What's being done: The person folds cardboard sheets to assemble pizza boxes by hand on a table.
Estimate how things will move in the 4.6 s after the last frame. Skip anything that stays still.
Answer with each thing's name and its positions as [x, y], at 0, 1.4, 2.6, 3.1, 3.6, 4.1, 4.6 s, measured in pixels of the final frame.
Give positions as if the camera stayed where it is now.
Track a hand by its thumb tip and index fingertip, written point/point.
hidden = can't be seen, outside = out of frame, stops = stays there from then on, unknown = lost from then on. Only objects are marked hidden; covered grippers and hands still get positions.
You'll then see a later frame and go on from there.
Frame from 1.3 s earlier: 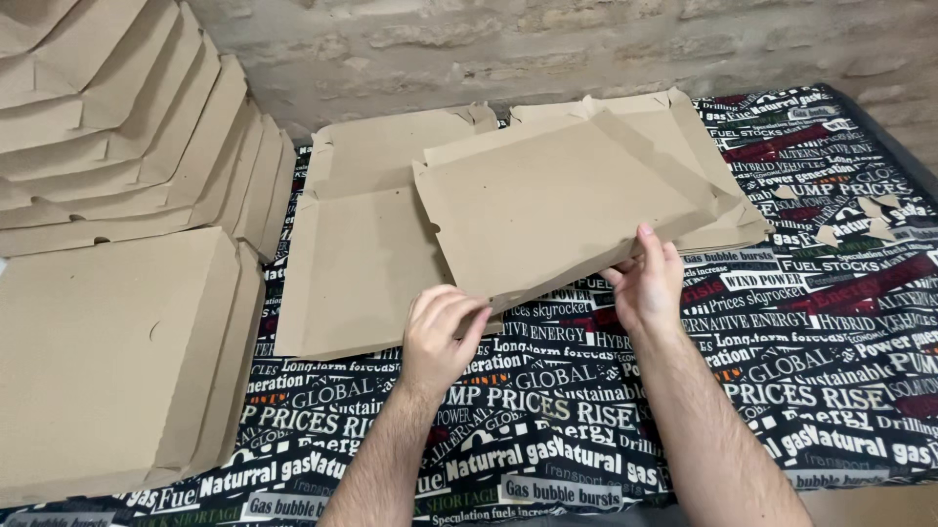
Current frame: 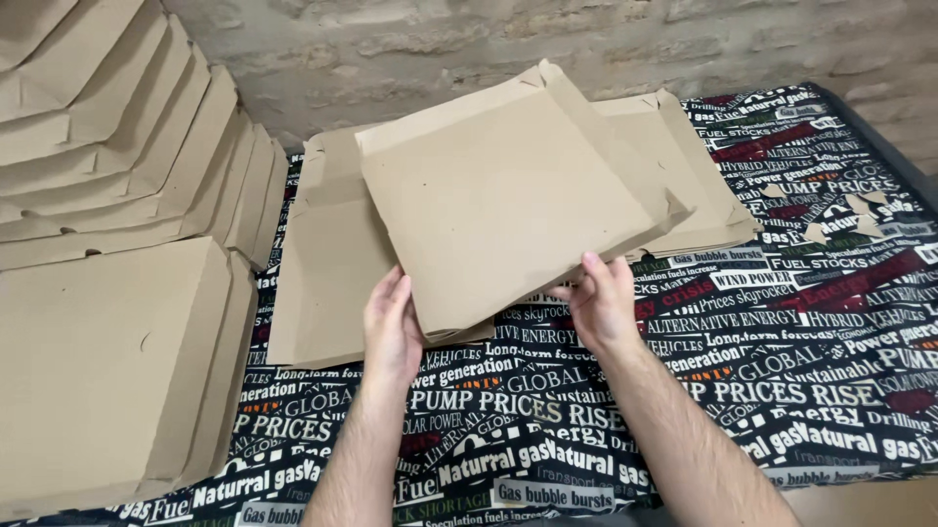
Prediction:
cardboard pizza box lid: [510, 202] [515, 240] [562, 200] [562, 196] [561, 195] [509, 202] [521, 253]
left hand: [404, 281]/[400, 268] [321, 279]/[359, 265] [489, 320]/[480, 301] [484, 316]/[479, 313] [450, 298]/[428, 281] [406, 288]/[391, 271] [374, 286]/[376, 271]
right hand: [588, 255]/[588, 242] [636, 238]/[619, 242] [600, 251]/[600, 241] [591, 257]/[592, 246] [598, 255]/[598, 242] [580, 280]/[577, 240] [688, 207]/[630, 205]

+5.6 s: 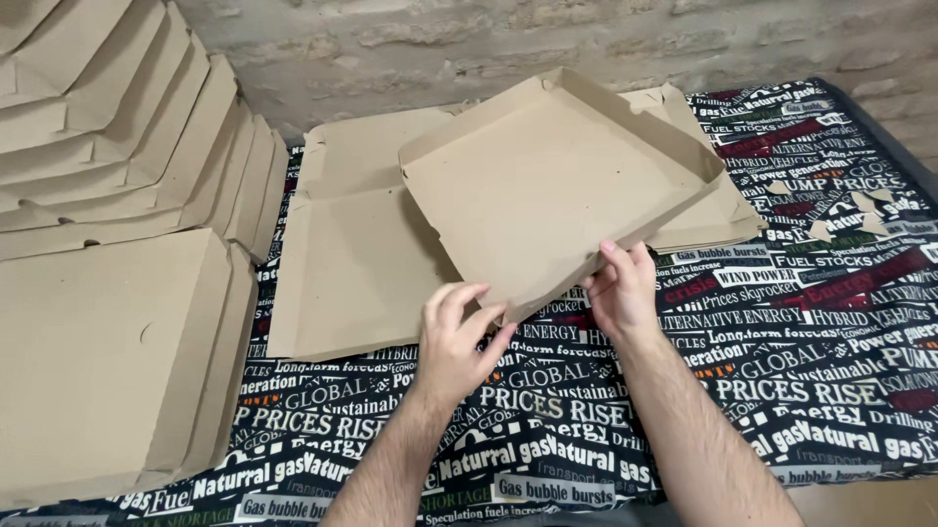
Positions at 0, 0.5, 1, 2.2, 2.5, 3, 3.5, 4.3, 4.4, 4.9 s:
cardboard pizza box lid: [557, 193] [564, 198] [556, 192] [504, 205] [518, 229] [519, 240] [662, 124] [497, 101] [458, 92] [354, 176]
left hand: [515, 323]/[503, 308] [503, 319]/[498, 318] [502, 319]/[502, 317] [384, 277]/[371, 255] [372, 284]/[371, 260] [375, 273]/[369, 257] [331, 359]/[294, 322] [329, 355]/[281, 324] stops
right hand: [603, 244]/[608, 236] [608, 240]/[612, 234] [600, 243]/[604, 235] [725, 228]/[644, 191] [671, 222]/[639, 218] [634, 233]/[628, 232] [718, 200]/[726, 175] [530, 136]/[549, 88] [500, 145]/[510, 93] [407, 208]/[392, 167]

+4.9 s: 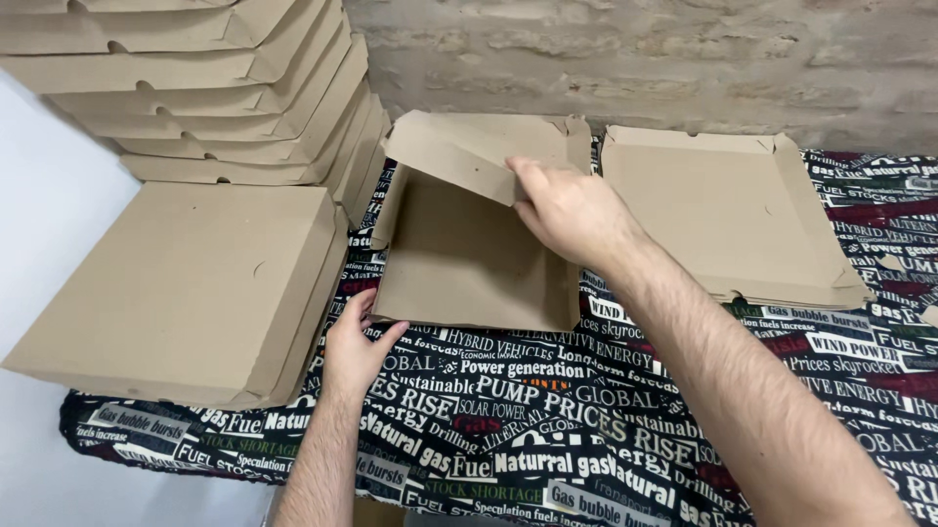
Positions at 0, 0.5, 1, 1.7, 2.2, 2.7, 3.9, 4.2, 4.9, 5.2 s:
cardboard pizza box lid: [481, 164] [465, 183] [475, 221] [480, 240] [484, 242] [492, 242] [462, 240] [259, 285] [178, 259] [168, 268]
folded cardboard box base: [472, 256] [457, 272] [429, 305] hidden hidden hidden hidden hidden hidden hidden
left hand: [406, 327]/[372, 294] [404, 325]/[364, 293] [403, 323]/[359, 291] [406, 330]/[359, 281] [411, 333]/[394, 295] [410, 326]/[392, 293] [360, 342]/[334, 311] [141, 408]/[126, 437] [61, 346]/outside [283, 327]/[231, 311]
right hand: [522, 204]/[519, 162] [471, 219]/[470, 196] [473, 286]/[462, 252] [470, 313]/[449, 295] [507, 324]/[513, 290] [572, 289]/[589, 299] [613, 257]/[570, 304] [587, 259]/[553, 305] [565, 276]/[557, 325] [537, 338]/[542, 335]

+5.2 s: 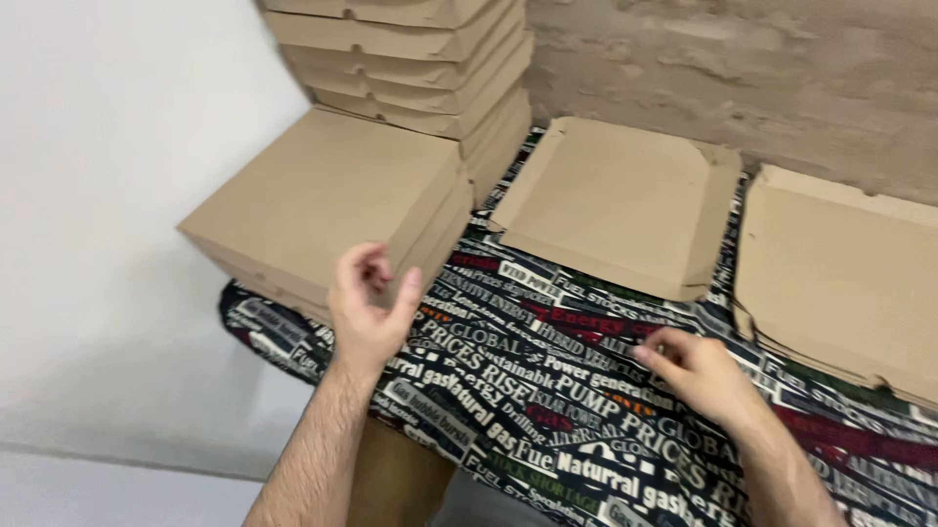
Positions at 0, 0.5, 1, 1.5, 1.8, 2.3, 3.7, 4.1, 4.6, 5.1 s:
cardboard box base sheet: [623, 205] [623, 205] [634, 188] [748, 278] [765, 282] [801, 280] [809, 256] [769, 301] [839, 270] [837, 279]
left hand: [416, 273]/[381, 247] [632, 296]/[631, 277] [647, 248]/[639, 247] [666, 360]/[644, 337] [684, 393]/[660, 352] [691, 371]/[677, 365] [606, 267]/[603, 262] [595, 268]/[593, 268] [630, 295]/[613, 281] [699, 365]/[688, 360]
right hand: [638, 356]/[641, 355] [648, 374]/[666, 380] [683, 347]/[689, 355] [803, 324]/[761, 321] [791, 317]/[768, 322] [811, 327]/[787, 329] outside/[820, 298] [912, 346]/[860, 337] [849, 342]/[837, 336] [812, 332]/[806, 328]

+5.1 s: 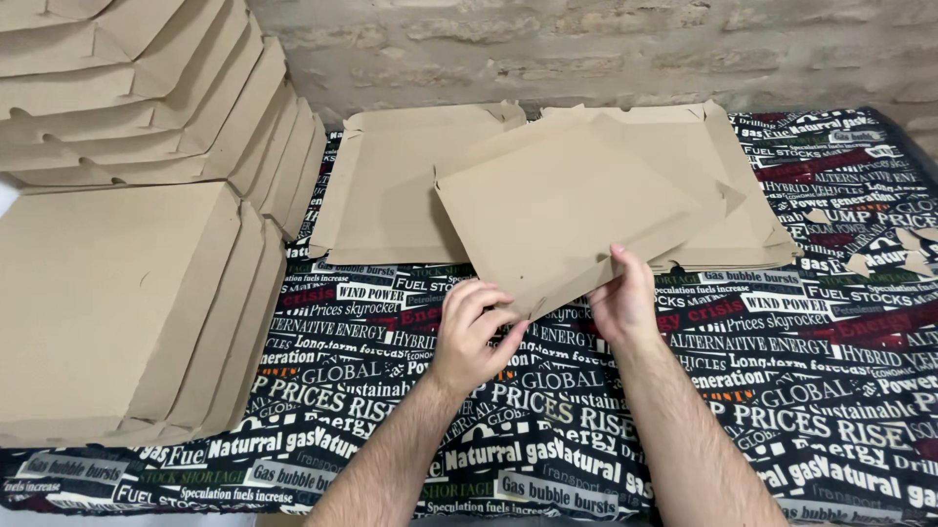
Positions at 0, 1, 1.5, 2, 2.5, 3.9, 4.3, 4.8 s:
cardboard box base sheet: [579, 212] [581, 205] [571, 200] [546, 207] [532, 241] [591, 210] [564, 229] [557, 224]
left hand: [528, 321]/[517, 320] [522, 313]/[520, 311] [464, 275]/[449, 257] [408, 258]/[415, 249] [369, 247]/[411, 253] [484, 298]/[476, 302] [446, 293]/[437, 299] [443, 271]/[394, 248]
right hand: [613, 248]/[611, 245] [601, 255]/[602, 252] [603, 262]/[607, 254] [732, 241]/[661, 200] [659, 242]/[637, 251] [751, 245]/[674, 208] [703, 221]/[655, 225] [663, 230]/[654, 238]

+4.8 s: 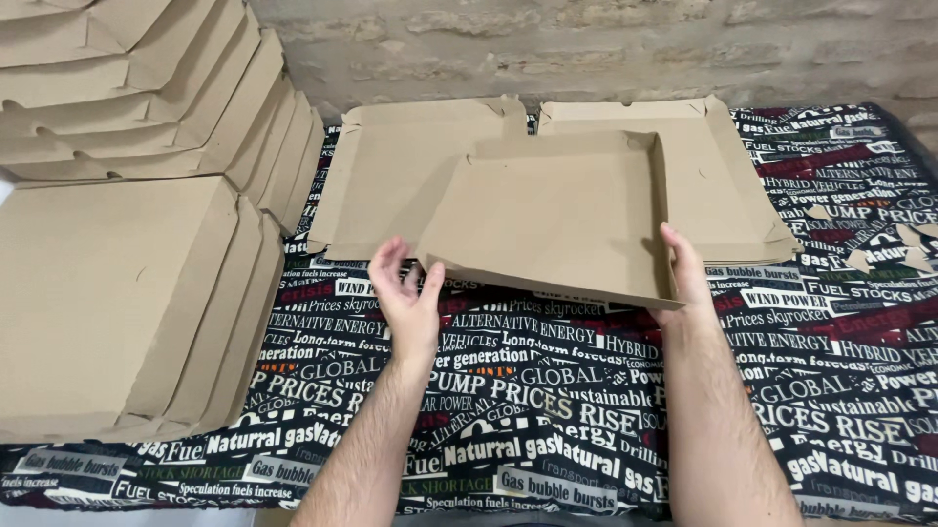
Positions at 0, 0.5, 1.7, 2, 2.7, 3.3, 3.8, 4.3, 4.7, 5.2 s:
cardboard box base sheet: [557, 220] [519, 192] [541, 207] [530, 193] [418, 213] stops
cardboard box lid sheet: [706, 176] [706, 176] [706, 176] [706, 176] [706, 176] [706, 176] [640, 175] [668, 161] [547, 233] [485, 224]
left hand: [442, 266]/[393, 244] [457, 269]/[449, 252] [414, 257]/[413, 251] [413, 259]/[412, 243] [346, 253]/[288, 254] [494, 299]/[487, 286] [489, 299]/[486, 301] [487, 294]/[493, 290] [424, 260]/[476, 258] [421, 266]/[428, 253]
right hand: [663, 225]/[654, 234] [555, 274]/[576, 239] [667, 240]/[662, 235] [647, 223]/[643, 225] [515, 284]/[530, 242] [624, 255]/[634, 240] [615, 251]/[617, 249] [673, 202]/[674, 197] [545, 336]/[562, 316] [662, 260]/[637, 276]

